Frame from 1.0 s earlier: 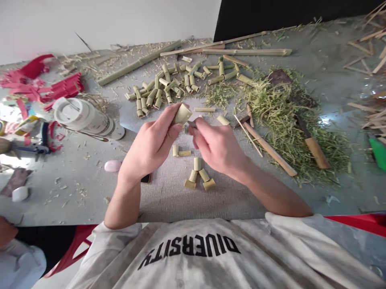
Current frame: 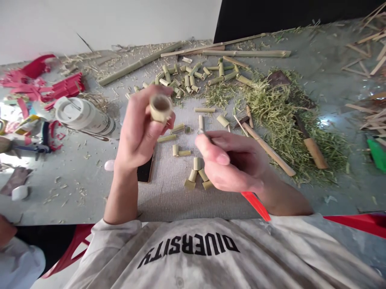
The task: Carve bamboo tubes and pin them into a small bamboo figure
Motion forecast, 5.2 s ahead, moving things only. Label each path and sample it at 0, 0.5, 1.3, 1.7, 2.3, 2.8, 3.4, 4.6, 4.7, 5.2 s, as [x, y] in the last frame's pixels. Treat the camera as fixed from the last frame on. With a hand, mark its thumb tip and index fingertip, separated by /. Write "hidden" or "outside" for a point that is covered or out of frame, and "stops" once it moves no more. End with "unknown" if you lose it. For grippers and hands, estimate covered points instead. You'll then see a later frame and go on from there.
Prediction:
short pale bamboo tube with a hole: [160, 108] [187, 154] [184, 132] [186, 133] [186, 130] [184, 125] [185, 126] [186, 134] [187, 134] [186, 131]
red and black utility knife: [236, 180] [246, 142] [217, 136] [233, 133] [217, 140] [217, 125] [209, 133] [210, 143] [212, 145] [213, 132]
left hand: [164, 118]/[176, 98] [175, 144]/[216, 152] [184, 123]/[200, 132] [188, 126]/[202, 130] [181, 124]/[200, 120] [182, 118]/[198, 117] [182, 120]/[201, 116] [187, 123]/[203, 129] [188, 124]/[204, 131] [186, 123]/[201, 115]
right hand: [206, 141]/[224, 160] [248, 106]/[243, 137] [209, 140]/[209, 137] [209, 138]/[212, 139] [206, 141]/[204, 145] [210, 124]/[208, 115] [202, 130]/[205, 145] [197, 132]/[208, 154] [198, 134]/[209, 154] [210, 136]/[200, 139]

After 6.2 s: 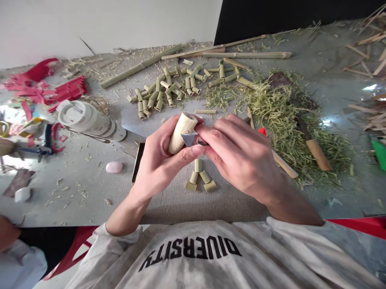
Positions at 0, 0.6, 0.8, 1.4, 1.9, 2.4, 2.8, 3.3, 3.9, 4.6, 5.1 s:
short pale bamboo tube with a hole: [182, 132] [180, 130] [183, 128] [187, 129] [186, 131] [194, 156] [191, 141] [189, 138] [183, 132] [186, 132] [184, 120]
red and black utility knife: [211, 139] [211, 134] [211, 128] [211, 136] [227, 162] [245, 160] [222, 153] [214, 146] [235, 135] [209, 135] [217, 160]
left hand: [204, 144]/[202, 124] [204, 144]/[202, 116] [192, 131]/[204, 115] [187, 126]/[200, 109] [183, 126]/[201, 113] [183, 146]/[212, 145] [183, 137]/[198, 137] [205, 150]/[200, 132] [201, 137]/[195, 131] [186, 122]/[201, 123] [186, 128]/[194, 105]
right hand: [202, 145]/[191, 135] [201, 141]/[193, 126] [209, 135]/[199, 128] [206, 136]/[213, 154] [214, 135]/[212, 166] [236, 164]/[224, 162] [218, 155]/[213, 150] [213, 150]/[210, 145] [209, 139]/[205, 129] [212, 137]/[211, 147] [199, 128]/[193, 146]

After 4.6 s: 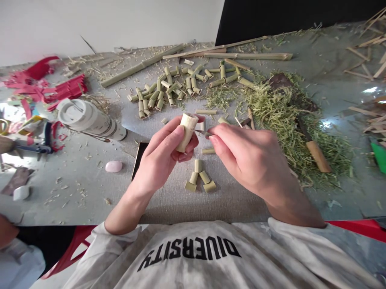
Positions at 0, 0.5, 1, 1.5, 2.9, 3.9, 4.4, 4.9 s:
short pale bamboo tube with a hole: [187, 132] [185, 120] [176, 141] [177, 184] [180, 164] [189, 182] [188, 172] [190, 144]
red and black utility knife: [210, 135] [217, 161] [223, 146] [201, 203] [210, 164] [234, 160] [235, 154] [222, 158]
left hand: [187, 122]/[202, 123] [187, 128]/[195, 105] [179, 143]/[185, 153] [176, 191]/[183, 181] [182, 166]/[184, 169] [184, 176]/[204, 175] [184, 166]/[199, 172] [189, 134]/[204, 136]
right hand: [213, 138]/[212, 147] [200, 128]/[194, 146] [204, 148]/[190, 144] [189, 195]/[185, 203] [197, 169]/[191, 166] [226, 143]/[219, 151] [224, 144]/[220, 156] [203, 149]/[216, 163]

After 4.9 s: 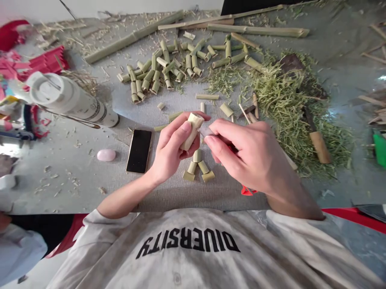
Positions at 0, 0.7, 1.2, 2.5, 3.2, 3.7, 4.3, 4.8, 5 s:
short pale bamboo tube with a hole: [191, 131] [187, 130] [185, 132] hidden [186, 134] [184, 133] [180, 131] [186, 136] [188, 133]
red and black utility knife: [228, 149] [232, 172] [224, 171] [245, 182] [222, 157] [231, 184] [244, 180] [225, 153] [217, 148]
left hand: [190, 119]/[208, 123] [184, 129]/[204, 118] [182, 127]/[202, 118] unknown
right hand: [206, 137]/[220, 154] [197, 138]/[206, 158] [194, 139]/[211, 160] [194, 136]/[201, 157] [199, 142]/[214, 162] [194, 144]/[199, 162] [206, 134]/[213, 159] [204, 142]/[216, 159] [202, 141]/[214, 158]

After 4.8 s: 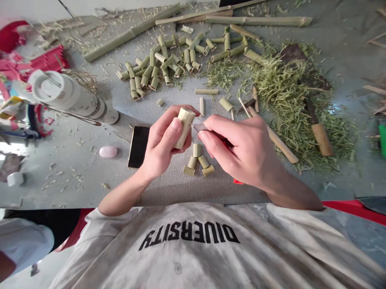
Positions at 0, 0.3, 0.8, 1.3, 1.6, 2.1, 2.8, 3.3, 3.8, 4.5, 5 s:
short pale bamboo tube with a hole: [183, 127] [185, 124] [183, 126] [176, 129] [169, 137] [175, 129] [163, 125] [182, 130] [183, 129] [179, 129] [174, 128]
red and black utility knife: [222, 142] [214, 138] [227, 170] [236, 180] [241, 181] [223, 167] [225, 143] [216, 142] [213, 140] [228, 174] [233, 180]
left hand: [183, 121]/[198, 119] [190, 128]/[200, 116] [186, 138]/[196, 112] [184, 139]/[190, 123] [174, 141]/[173, 119] [175, 116]/[184, 125] [193, 131]/[183, 135] [199, 139]/[188, 141] [192, 137]/[186, 137] [184, 132]/[181, 128] [183, 121]/[173, 122]
right hand: [201, 132]/[213, 149] [199, 132]/[211, 149] [191, 135]/[198, 156] [189, 133]/[196, 154] [191, 135]/[201, 156] [195, 135]/[200, 159] [205, 131]/[216, 152] [201, 137]/[212, 150] [199, 135]/[208, 148] [186, 137]/[195, 155] [181, 135]/[196, 149]

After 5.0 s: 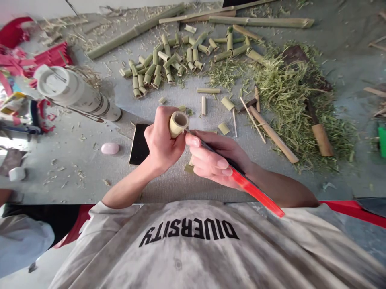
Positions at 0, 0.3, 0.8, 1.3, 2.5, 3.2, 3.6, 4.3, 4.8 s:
short pale bamboo tube with a hole: [178, 124] [177, 118] [186, 128] [185, 122] [184, 124] [182, 128] [184, 123] [186, 122] [187, 126]
red and black utility knife: [236, 173] [231, 148] [210, 127] [204, 124] [213, 131] [214, 137] [221, 150] [220, 136] [226, 162]
left hand: [187, 118]/[177, 118] [195, 126]/[184, 120] [190, 131]/[199, 116] [192, 114]/[197, 119] [181, 122]/[197, 112] [180, 121]/[204, 107] [186, 126]/[198, 96] [186, 120]/[200, 97] [186, 139]/[194, 100]
right hand: [186, 130]/[200, 144] [220, 109]/[219, 132] [212, 126]/[203, 130] [207, 122]/[204, 130] [196, 129]/[207, 142] [198, 131]/[205, 147] [198, 129]/[204, 146] [206, 129]/[216, 148] [198, 132]/[204, 148]

